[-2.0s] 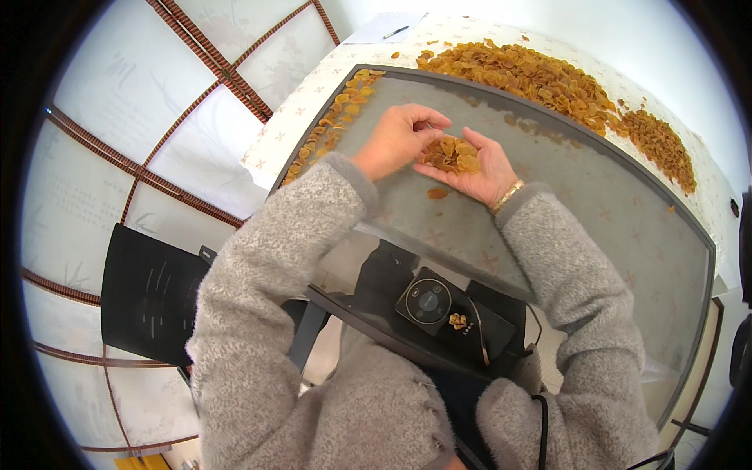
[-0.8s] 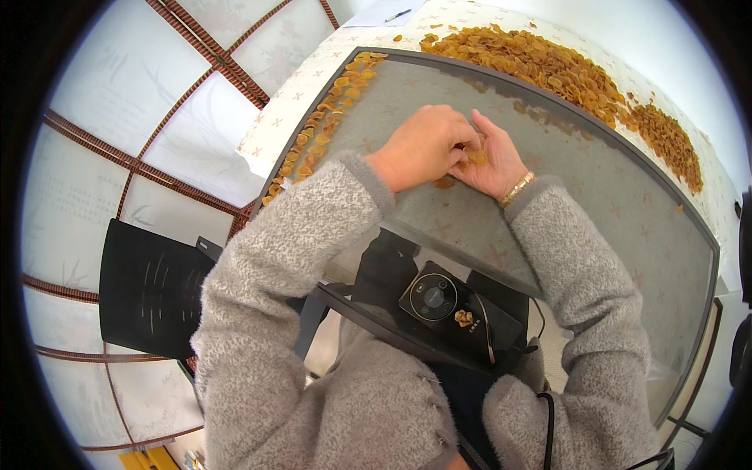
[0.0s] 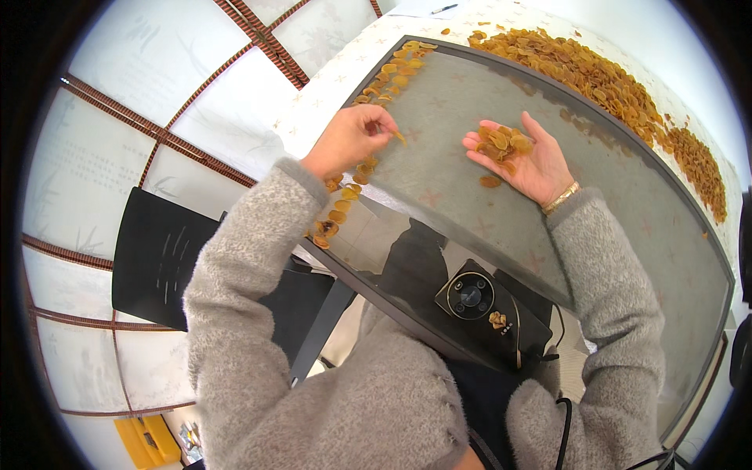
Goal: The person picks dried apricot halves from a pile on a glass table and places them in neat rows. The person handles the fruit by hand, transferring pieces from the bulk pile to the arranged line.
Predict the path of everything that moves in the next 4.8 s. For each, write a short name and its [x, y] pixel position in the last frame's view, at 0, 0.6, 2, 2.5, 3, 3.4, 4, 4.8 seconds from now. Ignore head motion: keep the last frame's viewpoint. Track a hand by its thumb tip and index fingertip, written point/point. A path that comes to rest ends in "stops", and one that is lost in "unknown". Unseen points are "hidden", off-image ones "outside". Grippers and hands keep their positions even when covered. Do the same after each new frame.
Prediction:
handful of dried apricot slices: [503, 143] [504, 145] [503, 145] [508, 139] [516, 132] stops
round yellow apricot slice: [399, 136] [417, 166] [382, 147] stops
oval orange apricot slice: [490, 181] [490, 181] [490, 181] [490, 181] [490, 181] [491, 184] [386, 132] [384, 137]
left hand: [387, 136]/[389, 133] [404, 154]/[409, 149] [380, 141]/[377, 139] [375, 141]/[373, 140] [470, 178]/[469, 171] [484, 182]/[481, 175] [380, 127]/[380, 125] [381, 134]/[381, 131]
right hand: [524, 114]/[481, 124] [522, 114]/[480, 125] [518, 114]/[480, 127] [524, 115]/[486, 121] [532, 111]/[500, 111] stops

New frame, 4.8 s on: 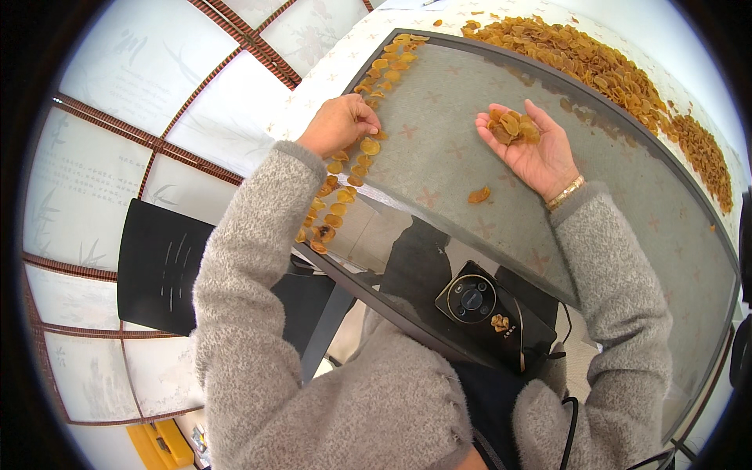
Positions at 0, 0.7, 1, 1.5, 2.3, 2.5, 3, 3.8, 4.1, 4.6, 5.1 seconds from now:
handful of dried apricot slices: [512, 127] [513, 126] [511, 126] [510, 127] [513, 129] [510, 127] [511, 129] [535, 114] [574, 105] [539, 126] [424, 197]
small orange apricot slice: [478, 195] [478, 195] [478, 195] [478, 191] [446, 147] [389, 115] [386, 122] stops
left hand: [375, 132]/[376, 128] [457, 184]/[454, 173] [478, 202]/[480, 190] [456, 197]/[462, 187] [429, 147]/[430, 143] [377, 119]/[377, 114] [377, 123]/[378, 120] [411, 120]/[412, 117] [489, 165]/[487, 160] [429, 218]/[467, 214] [402, 173]/[417, 155]
right hand: [528, 102]/[494, 107] [527, 102]/[495, 108] [524, 101]/[492, 107] [523, 101]/[491, 107] [524, 103]/[493, 109] [522, 102]/[491, 109] [522, 103]/[491, 109] [545, 93]/[516, 88] [580, 86]/[560, 78] [528, 96]/[519, 104] [432, 158]/[413, 165]

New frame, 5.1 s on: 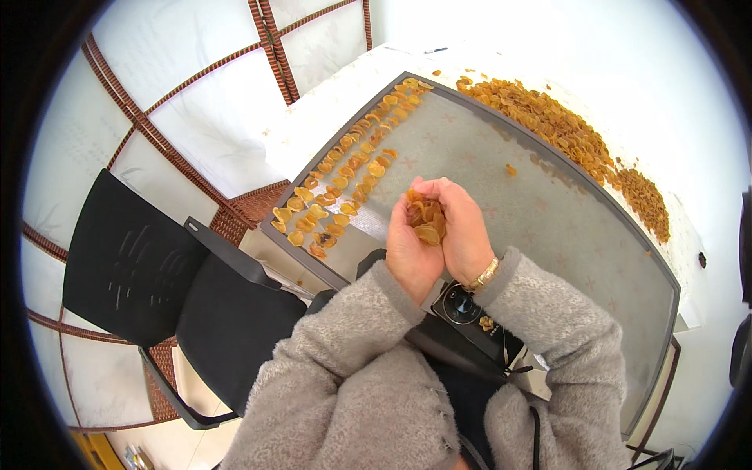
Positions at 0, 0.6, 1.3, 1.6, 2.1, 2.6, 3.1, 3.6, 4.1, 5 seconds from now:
handful of dried apricot slices: [425, 217] [398, 244] [393, 254] [397, 257] [393, 261] [391, 256] [392, 252] [390, 253] [391, 244] [394, 256]
small orange apricot slice: [511, 170] [491, 180] [462, 193] [400, 228] hidden hidden hidden hidden hidden hidden
oval yellow apricot slice: hidden hidden hidden hidden hidden hidden hidden hidden [371, 246] [400, 139]
left hand: [404, 196]/[422, 182] [381, 215]/[400, 200] [381, 228]/[401, 207] [385, 233]/[407, 213] [384, 235]/[406, 213] [382, 232]/[403, 208] [383, 231]/[404, 207] [380, 226]/[400, 208] [378, 225]/[400, 206] [376, 236]/[392, 215]
right hand: [442, 185]/[422, 189] [489, 154]/[478, 140] [462, 206]/[463, 198] [417, 245]/[409, 230] [404, 250]/[405, 239] [404, 272]/[388, 255] [398, 279]/[392, 265] [394, 279]/[396, 259] [400, 267]/[397, 253] [411, 140]/[417, 152]

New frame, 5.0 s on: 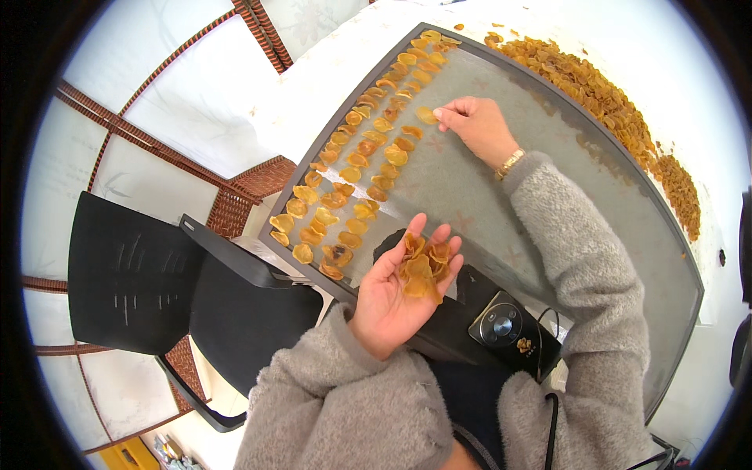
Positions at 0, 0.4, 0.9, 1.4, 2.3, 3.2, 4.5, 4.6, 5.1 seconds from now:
handful of dried apricot slices: [424, 267] [422, 272] [419, 276] [453, 198] [526, 160] [538, 153] [531, 155] stops
black smartphone with gold ornament: [516, 336] [516, 336] [516, 336] [516, 336] [521, 338] [526, 256] [518, 253] stops
left hand: [400, 243]/[420, 215] [399, 249]/[418, 219] [394, 253]/[414, 225] [434, 162]/[459, 153] [496, 353]/[541, 311] [503, 267]/[537, 239] [402, 87]/[393, 91] [400, 87]/[392, 91] [403, 94]/[394, 97]
right hand: [438, 113]/[445, 126] [422, 113]/[431, 122] [427, 103]/[433, 117] [516, 148]/[479, 156] [541, 140]/[519, 123] [552, 134]/[524, 116] [548, 133]/[517, 119] stops

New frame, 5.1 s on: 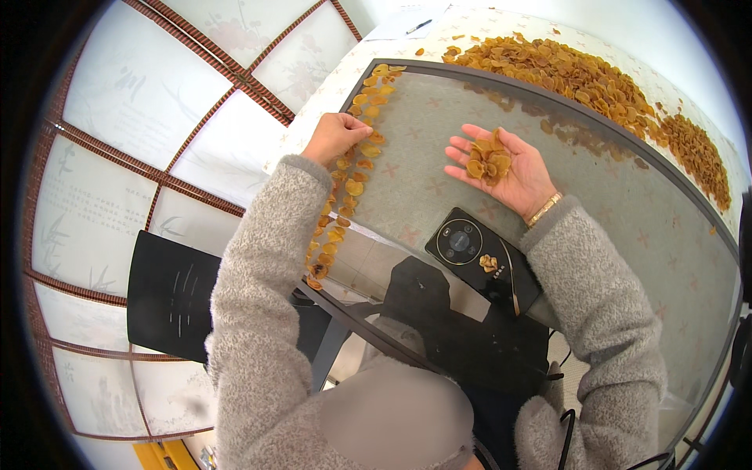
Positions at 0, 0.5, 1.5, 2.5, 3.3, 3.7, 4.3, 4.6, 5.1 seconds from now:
pale yellow apricot slice: hidden hidden hidden hidden hidden hidden [420, 106] [375, 112] [388, 127]
left hand: [370, 131]/[364, 136] [376, 131]/[369, 132] [377, 132]/[382, 129] [434, 143]/[443, 130] [495, 159]/[510, 154] [489, 153]/[497, 152] [409, 101]/[410, 105] [371, 115]/[368, 116] [378, 118]/[379, 114]

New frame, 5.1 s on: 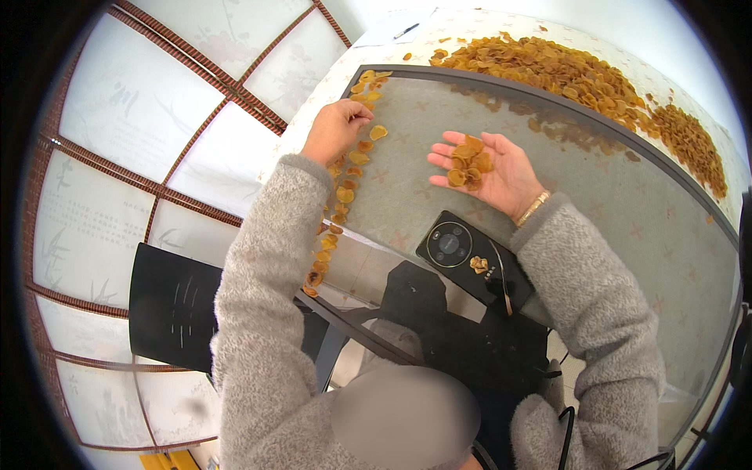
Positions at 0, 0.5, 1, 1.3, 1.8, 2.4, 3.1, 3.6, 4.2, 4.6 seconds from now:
round amber apricot slice: hidden hidden hidden hidden hidden hidden [390, 117] [376, 117] stops
left hand: [368, 125]/[369, 120] [375, 137]/[380, 125] [371, 133]/[373, 123] [385, 127]/[382, 115] [451, 166]/[454, 152] [450, 164]/[446, 152] [387, 129]/[388, 114] [370, 122]/[371, 110] [370, 123]/[373, 110] [366, 115]/[370, 109]

